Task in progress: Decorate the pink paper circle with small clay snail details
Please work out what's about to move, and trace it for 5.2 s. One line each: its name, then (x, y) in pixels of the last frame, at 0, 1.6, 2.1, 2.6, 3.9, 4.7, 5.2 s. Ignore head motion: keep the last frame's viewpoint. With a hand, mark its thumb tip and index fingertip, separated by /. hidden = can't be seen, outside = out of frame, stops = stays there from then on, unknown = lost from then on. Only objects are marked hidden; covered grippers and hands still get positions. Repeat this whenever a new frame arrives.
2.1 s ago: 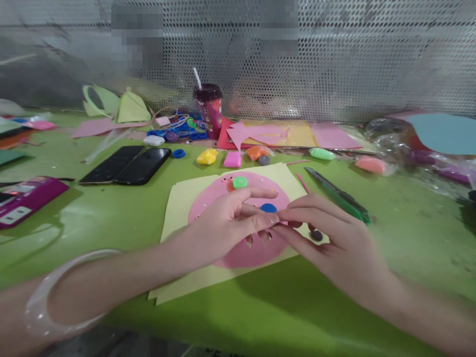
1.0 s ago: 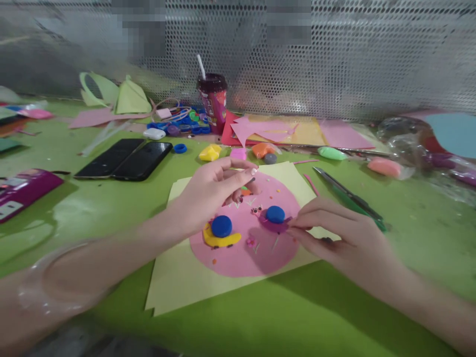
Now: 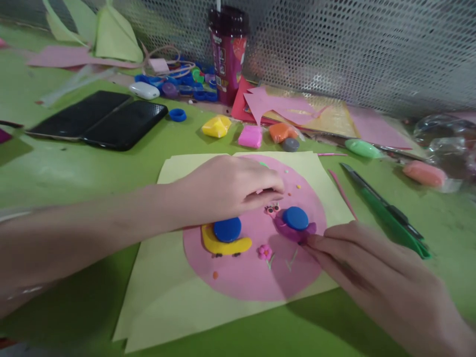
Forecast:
tiny dark clay piece: (303, 243) (331, 256) (331, 248) (334, 248) (302, 244) (303, 244) (316, 241)
left hand: (281, 197)/(280, 197) (328, 258)/(330, 262) (320, 244)/(324, 257) (321, 238)/(324, 252) (296, 208)/(292, 218) (296, 210)/(296, 221) (305, 215)/(300, 226)
right hand: (330, 251)/(311, 249) (365, 272)/(328, 266) (350, 257)/(342, 256) (351, 253)/(344, 255) (312, 250)/(308, 249) (312, 248)/(313, 253) (323, 247)/(318, 247)

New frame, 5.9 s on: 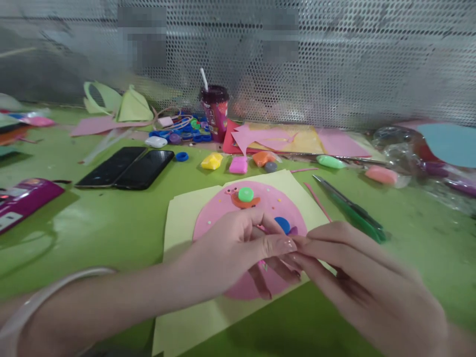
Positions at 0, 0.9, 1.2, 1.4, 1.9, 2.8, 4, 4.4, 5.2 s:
tiny dark clay piece: hidden (297, 246) (297, 246) (296, 247) (296, 248) (292, 246) (294, 224) (295, 227) (293, 231)
left hand: (301, 243)/(290, 246) (298, 241)/(295, 253) (297, 242)/(293, 252) (298, 240)/(289, 252) (301, 243)/(292, 256) (294, 242)/(291, 255) (274, 215)/(274, 226) (275, 215)/(273, 225) (248, 175)/(247, 182)
right hand: (307, 252)/(294, 251) (309, 249)/(299, 251) (302, 253)/(298, 246) (298, 259)/(299, 249) (307, 251)/(299, 252) (303, 252)/(298, 252) (307, 229)/(297, 231) (305, 231)/(296, 232) (304, 229)/(301, 233)

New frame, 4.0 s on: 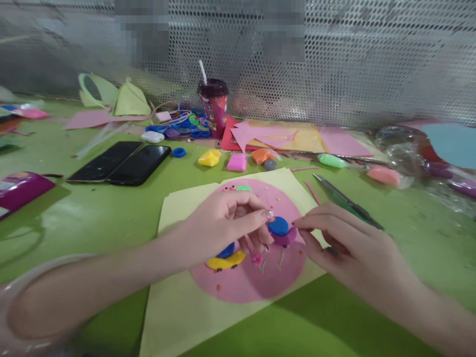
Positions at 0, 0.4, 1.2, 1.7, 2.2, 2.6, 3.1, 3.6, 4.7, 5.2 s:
tiny dark clay piece: (293, 224) (294, 228) (292, 233) (293, 243) (289, 245) (287, 245) (291, 239) stops
left hand: (272, 214)/(271, 226) (273, 215)/(271, 226) (246, 173)/(245, 180) (247, 174)/(245, 184) (247, 176)/(245, 186) (248, 177)/(246, 188) (249, 177)/(248, 188) (251, 185)/(251, 195) (291, 234)/(287, 244) (305, 250)/(290, 256)
right hand: (306, 230)/(296, 232) (305, 232)/(294, 232) (303, 230)/(300, 233) (299, 237)/(298, 243) (296, 235)/(298, 244) (291, 237)/(299, 241) (305, 234)/(300, 241) (305, 238)/(304, 250) (302, 258)/(296, 244) (315, 255)/(298, 252)

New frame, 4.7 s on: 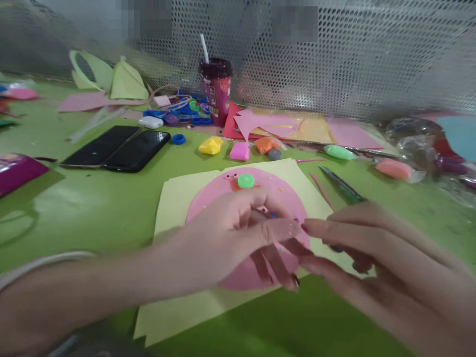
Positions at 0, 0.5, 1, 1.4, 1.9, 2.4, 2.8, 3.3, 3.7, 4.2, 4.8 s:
left hand: (303, 224)/(297, 234) (318, 241)/(300, 247) (310, 240)/(296, 248) (312, 237)/(299, 243) (310, 243)/(300, 251) (301, 229)/(289, 240) (295, 214)/(283, 229) (284, 198)/(271, 212) (249, 161)/(247, 162) (248, 160)/(251, 163) (251, 162)/(252, 166)
right hand: (313, 249)/(306, 235) (327, 247)/(309, 243) (314, 246)/(293, 246) unknown

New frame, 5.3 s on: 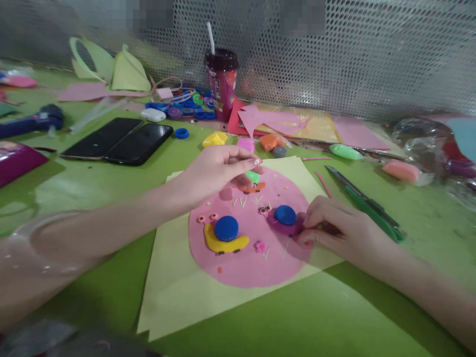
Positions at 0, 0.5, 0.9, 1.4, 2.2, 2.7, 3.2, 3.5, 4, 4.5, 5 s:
pink plastic sculpting tool: (324, 185) (324, 185) (344, 180) (370, 172) (377, 235) (354, 223) (351, 222) (349, 219) stops
left hand: (260, 162)/(261, 165) (263, 164)/(259, 167) (263, 173)/(262, 175) (265, 173)/(266, 176) (256, 188)/(266, 189) (251, 200)/(268, 201) (247, 200)/(262, 210) (250, 202)/(266, 204) (250, 203)/(269, 205) stops
right hand: (301, 229)/(307, 235) (323, 189)/(328, 172) (337, 189)/(330, 177) (386, 174)/(363, 160) (342, 239)/(330, 233) (330, 231)/(323, 232) (331, 227)/(323, 238) (329, 224)/(322, 238) (331, 224)/(323, 233) (331, 220)/(322, 232) (331, 224)/(318, 231)

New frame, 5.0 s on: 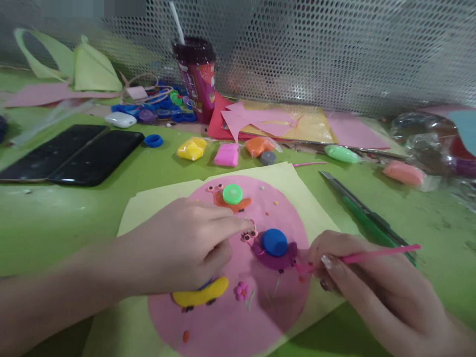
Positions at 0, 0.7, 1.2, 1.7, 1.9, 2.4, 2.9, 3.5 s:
pink plastic sculpting tool: (358, 258) (392, 258) (339, 219) hidden hidden hidden hidden hidden
left hand: (228, 233)/(254, 231) (230, 228)/(256, 222) (248, 197)/(246, 216) (261, 209)/(240, 233) (265, 214)/(248, 237) (260, 197)/(234, 215) (211, 133)/(204, 147) (209, 136)/(216, 139)
right hand: (330, 264)/(313, 277) (340, 248)/(326, 256) (349, 205)/(321, 194) (265, 237)/(248, 233) (271, 237)/(253, 244) (296, 248)/(286, 260) (309, 235)/(307, 247) (269, 296)/(246, 307)

